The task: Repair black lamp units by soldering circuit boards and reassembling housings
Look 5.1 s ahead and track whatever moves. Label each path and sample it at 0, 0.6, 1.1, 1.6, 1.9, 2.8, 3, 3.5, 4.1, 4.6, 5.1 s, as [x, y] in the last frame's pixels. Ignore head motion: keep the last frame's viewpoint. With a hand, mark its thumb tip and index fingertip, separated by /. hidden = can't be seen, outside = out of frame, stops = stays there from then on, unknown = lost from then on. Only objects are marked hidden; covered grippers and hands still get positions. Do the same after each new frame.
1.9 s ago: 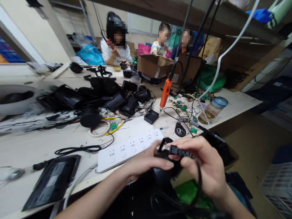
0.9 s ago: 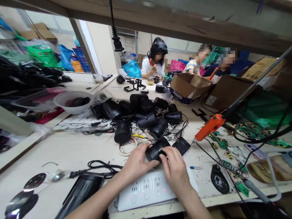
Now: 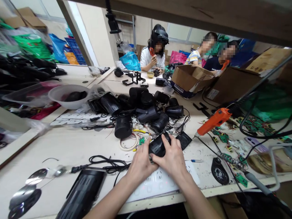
black lamp housing base half: [157, 150] [159, 148] [162, 145] [160, 144] [162, 144] [161, 145] [161, 144] [158, 146] stops
black lamp housing cover: [159, 144] [180, 133] [184, 135] stops
green circuit board with wires: hidden [151, 151] [151, 150] [149, 148] [150, 150] [141, 144] [143, 142] [142, 144] [142, 148] [143, 152] [144, 158]
black lamp power cord: [116, 175] [116, 175] [116, 175] [116, 175] [116, 175] [126, 157] [118, 170] stops
left hand: [154, 160]/[150, 138] [155, 158]/[152, 140] [151, 158]/[151, 142] [150, 158]/[148, 159] [148, 154]/[148, 157] [125, 142]/[120, 144] [137, 146]/[133, 134] [147, 153]/[146, 136] [153, 155]/[152, 144] [144, 148]/[146, 149] [153, 159]/[153, 154]
right hand: [154, 152]/[163, 134] [170, 140]/[180, 126] [176, 143]/[174, 143] [162, 149]/[161, 155] [162, 151]/[160, 157] [160, 151]/[160, 155] [161, 151]/[160, 156] [163, 148]/[162, 155] [164, 149]/[162, 156] [168, 153]/[162, 152] [164, 156]/[159, 154]

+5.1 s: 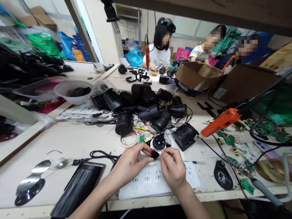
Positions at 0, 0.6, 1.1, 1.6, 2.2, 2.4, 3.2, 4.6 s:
green circuit board with wires: [143, 156] [144, 164] [146, 161] hidden hidden hidden hidden hidden
lamp module with round black pattern disc: [159, 143] [158, 142] [156, 146] [155, 144] [154, 145] [154, 145] [151, 145] [163, 159]
left hand: [152, 158]/[152, 153] [149, 155]/[153, 153] [145, 154]/[146, 155] [146, 151]/[148, 154] [143, 158]/[145, 162] [144, 159]/[145, 161] [143, 156]/[146, 158] [156, 169]/[157, 173]
right hand: [164, 156]/[158, 153] [163, 150]/[165, 149] [160, 151]/[163, 140] [158, 150]/[161, 140] [156, 153]/[158, 144] [156, 152]/[158, 144] [155, 152]/[156, 146] [169, 166]/[166, 157]

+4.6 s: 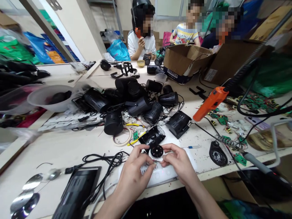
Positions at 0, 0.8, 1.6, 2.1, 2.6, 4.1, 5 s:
lamp module with round black pattern disc: [156, 151] [166, 150] [167, 148] stops
soldering iron: [262, 167] [262, 167] [231, 172] [211, 175] [207, 170] [211, 173] [214, 183]
left hand: [151, 162]/[152, 165] [160, 160]/[162, 164] [164, 157]/[165, 162] [163, 157]/[164, 162] [163, 157]/[165, 162] [163, 157]/[165, 162] [162, 155]/[163, 160]
right hand: [163, 157]/[160, 149] [179, 152]/[174, 147] unknown

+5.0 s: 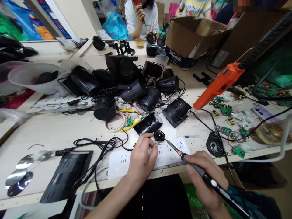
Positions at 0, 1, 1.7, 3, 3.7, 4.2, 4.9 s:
green circuit board with wires: hidden [131, 141] [137, 146] [145, 153] stops
lamp module with round black pattern disc: [159, 136] [154, 139] hidden hidden hidden hidden hidden
soldering iron: [208, 178] [181, 177] [159, 162] [164, 165] [164, 164] [162, 165] [165, 167]
black lamp power cord: [99, 156] [94, 177] [95, 152] [100, 160] stops
left hand: [154, 144]/[155, 149] [123, 141]/[119, 144] [119, 143]/[117, 149] [138, 154]/[141, 146] [136, 157]/[141, 148] stops
right hand: [189, 165]/[185, 160] [169, 165]/[167, 153] [148, 146]/[147, 137] [155, 149]/[152, 140] stops

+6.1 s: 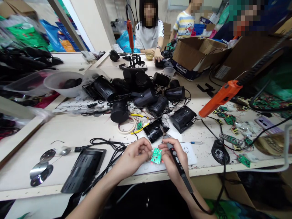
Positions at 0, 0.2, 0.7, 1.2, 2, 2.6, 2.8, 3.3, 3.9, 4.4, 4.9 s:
green circuit board with wires: [156, 156] [156, 157] [156, 160] [157, 160] [156, 167] hidden hidden hidden hidden hidden hidden
lamp module with round black pattern disc: hidden hidden hidden hidden [167, 138] [164, 142] [165, 142] [165, 143] [164, 143] stops
soldering iron: [179, 165] [179, 166] [176, 167] [176, 170] [220, 173] [207, 162] [205, 162] [204, 166] [198, 170] [196, 175] [194, 174]
left hand: [154, 153]/[150, 152] [152, 156]/[150, 152] [150, 160]/[151, 153] [152, 157]/[151, 155] [164, 151]/[163, 149] [157, 156]/[161, 155] stops
right hand: [165, 153]/[162, 142] [165, 154]/[162, 143] [165, 156]/[162, 146] [165, 157]/[163, 148] [209, 165]/[197, 157] [188, 150]/[180, 154] [186, 151]/[179, 153] [184, 155]/[178, 156] [182, 161]/[175, 160] [180, 165]/[172, 165] [179, 163]/[171, 163]

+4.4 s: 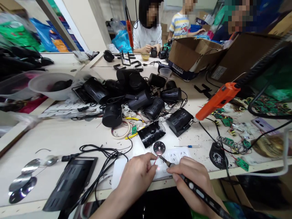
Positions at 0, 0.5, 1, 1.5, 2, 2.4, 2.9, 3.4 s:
lamp module with round black pattern disc: [159, 148] [159, 149] [158, 149] [157, 148] [157, 149] [154, 149] stops
left hand: [153, 165]/[157, 161] [153, 166]/[157, 161] [152, 167]/[156, 161] [150, 168]/[155, 159] [151, 169]/[154, 162] [150, 171]/[153, 161] [149, 171]/[153, 162] [149, 173]/[152, 161]
right hand: [176, 174]/[168, 175] [175, 172]/[167, 173] [175, 172]/[167, 173] [175, 172]/[168, 174] [172, 172]/[164, 174] [177, 178]/[169, 180] [170, 174]/[162, 176] [173, 180]/[165, 182]

